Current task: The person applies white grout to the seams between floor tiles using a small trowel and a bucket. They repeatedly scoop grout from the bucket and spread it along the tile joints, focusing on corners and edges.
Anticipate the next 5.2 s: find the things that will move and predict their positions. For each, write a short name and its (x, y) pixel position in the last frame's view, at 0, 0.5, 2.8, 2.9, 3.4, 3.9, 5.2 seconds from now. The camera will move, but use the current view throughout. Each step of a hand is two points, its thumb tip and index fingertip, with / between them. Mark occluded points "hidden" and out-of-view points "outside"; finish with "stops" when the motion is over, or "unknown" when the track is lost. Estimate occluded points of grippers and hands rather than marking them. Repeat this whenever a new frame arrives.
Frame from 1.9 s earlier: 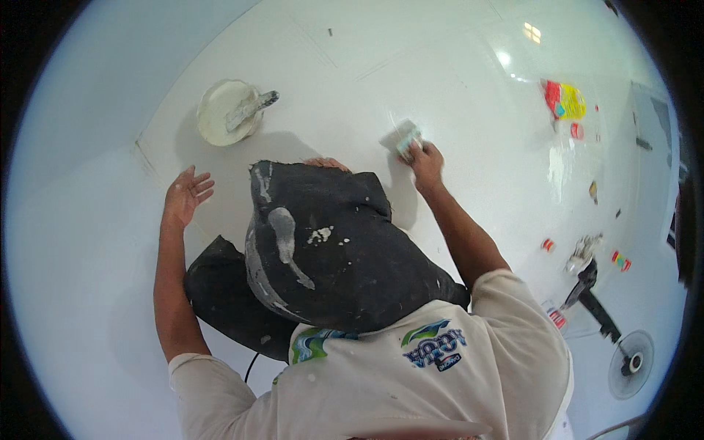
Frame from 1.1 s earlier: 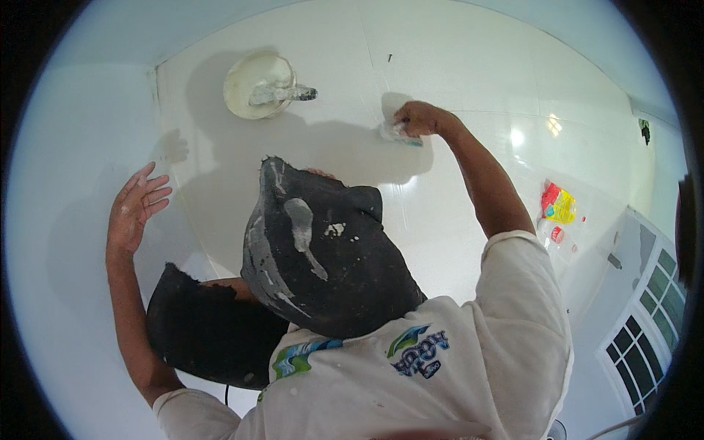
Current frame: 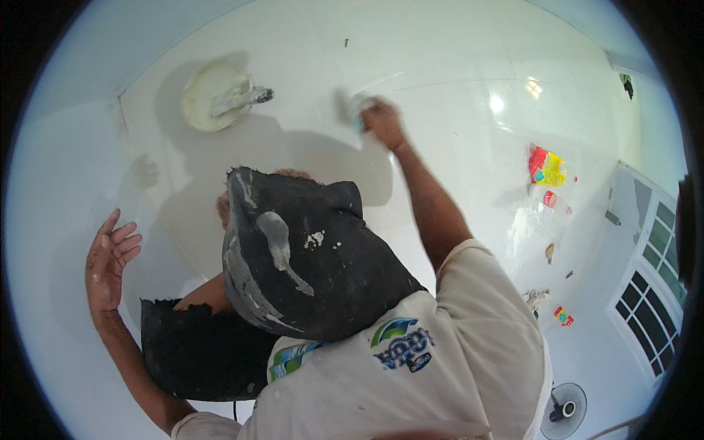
small teal grout spreader: (359, 111) (288, 146) (397, 98) (341, 118) (384, 110) (414, 80) (335, 118)
left hand: (104, 232)/(118, 213) (100, 233)/(115, 213) (101, 233)/(122, 218) (99, 234)/(119, 217) (99, 240)/(119, 222) (97, 245)/(117, 226) (188, 274)/(200, 265)
right hand: (363, 111)/(364, 108) (300, 142)/(300, 137) (419, 90)/(417, 92) (356, 114)/(360, 106) (391, 103)/(395, 98) (411, 73)/(412, 79) (348, 130)/(345, 123)

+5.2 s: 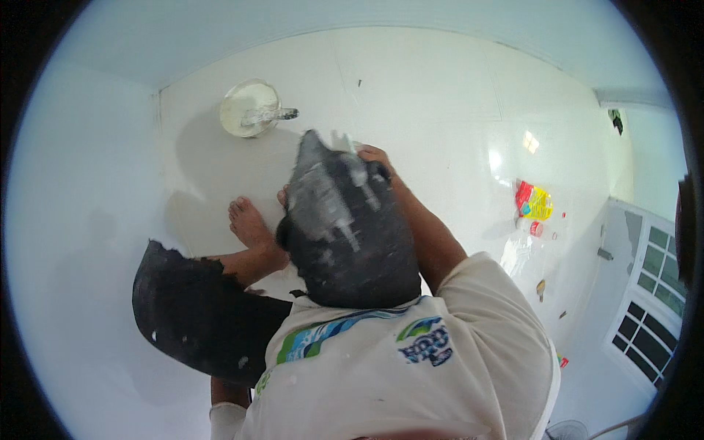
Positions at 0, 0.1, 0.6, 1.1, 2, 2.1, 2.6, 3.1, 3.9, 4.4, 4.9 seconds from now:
small teal grout spreader: (344, 143) (376, 137) (349, 100) (302, 82) (192, 118) (189, 128) (193, 134) (190, 143) (182, 132) (179, 133) (195, 99)
dark-handled putty knife: (269, 115) (269, 115) (269, 115) (269, 115) (269, 115) (269, 115) (246, 119) (237, 121) (240, 126) (230, 136) (215, 150)
white printed pail: hidden hidden (323, 267) (324, 253) (268, 249) stops
left hand: (189, 263)/(201, 260) (196, 268)/(208, 264) (212, 275)/(221, 275) (231, 290)/(236, 286) (186, 138)/(191, 129) (185, 145)/(189, 136) (191, 148)/(196, 140) (192, 157)/(187, 153) (184, 148)/(181, 145) (191, 154)/(195, 148) (296, 204)/(295, 194)
right hand: (354, 154)/(352, 149) (376, 144)/(374, 146) (351, 99)/(352, 102) (308, 80)/(300, 81) (204, 121)/(209, 113) (232, 126)/(236, 109) (255, 124)/(263, 118) (258, 113)/(255, 125) (272, 126)/(268, 110) (178, 122)/(182, 124) (201, 103)/(204, 87)

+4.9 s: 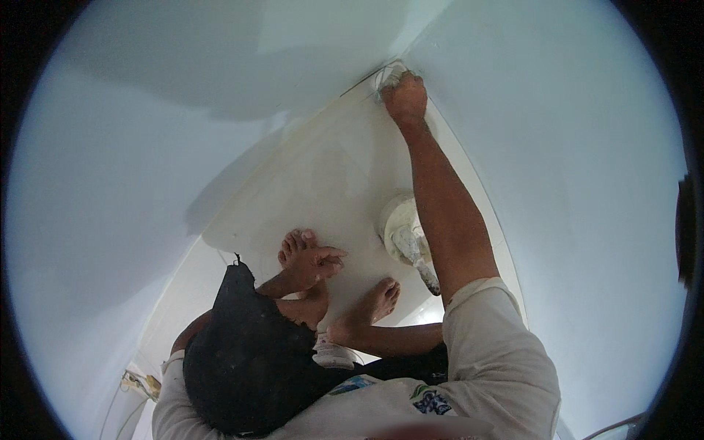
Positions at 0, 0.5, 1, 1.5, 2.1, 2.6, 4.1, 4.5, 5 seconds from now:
small teal grout spreader: (388, 79) (373, 116) (384, 98) (380, 90) (361, 125) (409, 106) (352, 146) (302, 184) (324, 255)
right hand: (386, 90)/(404, 84) (384, 116)/(381, 103) (387, 106)/(387, 96) (393, 96)/(387, 88) (371, 128)/(363, 117) (415, 120)/(412, 113) (372, 142)/(360, 137) (337, 162)/(343, 153) (385, 107)/(395, 82)

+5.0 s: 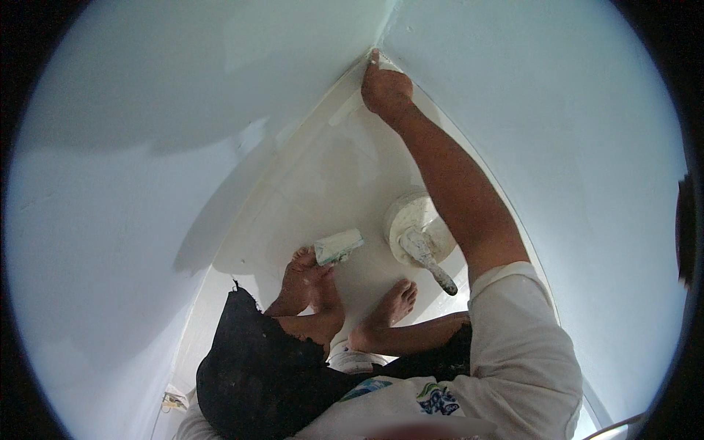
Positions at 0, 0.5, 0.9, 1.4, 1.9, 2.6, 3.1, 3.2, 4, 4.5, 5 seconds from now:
small teal grout spreader: (338, 246) (347, 245) (349, 241) (317, 195) (310, 184) (367, 88) (341, 94) (330, 110) (327, 91) (327, 87) (340, 93)
left hand: (326, 263)/(328, 253) (334, 263)/(336, 247) (335, 257)/(338, 249) (313, 232)/(314, 223) (302, 205)/(306, 195) (326, 233)/(328, 216) (333, 262)/(333, 247) stops
right hand: (377, 81)/(382, 51) (374, 75)/(385, 51) (362, 95)/(367, 67) (395, 178)/(394, 142) (357, 279)/(362, 252) (371, 90)/(376, 85) (348, 94)/(347, 92) (342, 102)/(340, 101) (332, 92)/(331, 86) (328, 102)/(331, 90) (338, 99)/(341, 94)

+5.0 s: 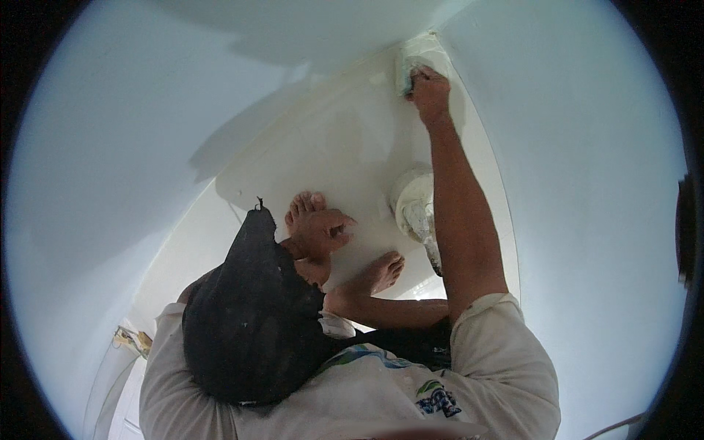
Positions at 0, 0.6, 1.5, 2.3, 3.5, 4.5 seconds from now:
small teal grout spreader: (407, 75) (342, 117) (437, 78) (429, 58) (434, 59) (447, 93)
right hand: (404, 80)/(407, 75) (348, 120)/(352, 106) (438, 80)/(436, 76) (433, 62)/(431, 59) (436, 72)/(441, 70) (447, 97)/(447, 92)

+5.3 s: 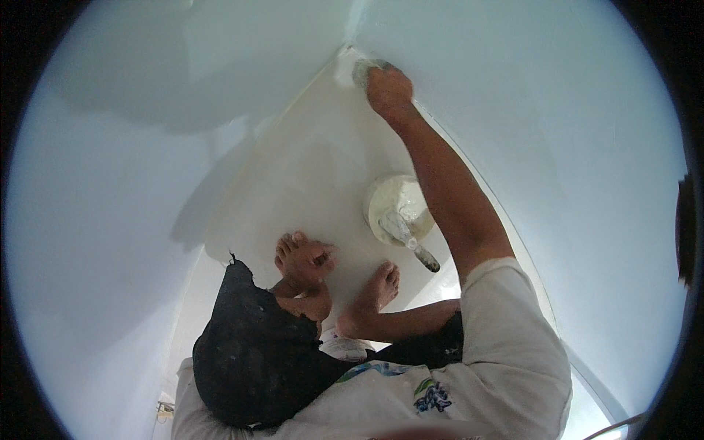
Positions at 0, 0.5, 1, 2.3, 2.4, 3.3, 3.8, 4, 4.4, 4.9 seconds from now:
small teal grout spreader: (367, 73) (423, 128) (361, 71) (439, 137) (455, 152) (395, 92) (358, 69) (378, 85) (366, 67) (354, 76)
left hand: (328, 257)/(329, 242) (326, 256)/(327, 242) (327, 259)/(328, 245) (285, 289)/(304, 261) (274, 311)/(288, 275) (298, 363)/(280, 332) (290, 355)/(265, 329) (296, 358)/(269, 333) (298, 362)/(270, 329) (299, 363)/(271, 327)
right hand: (376, 84)/(380, 83) (425, 127)/(427, 117) (366, 75)/(362, 66) (442, 150)/(443, 147) (455, 164)/(457, 161) (397, 89)/(396, 81) (368, 72)/(366, 65) (380, 85)/(379, 81) (370, 71)/(367, 66) (356, 84)/(356, 77)

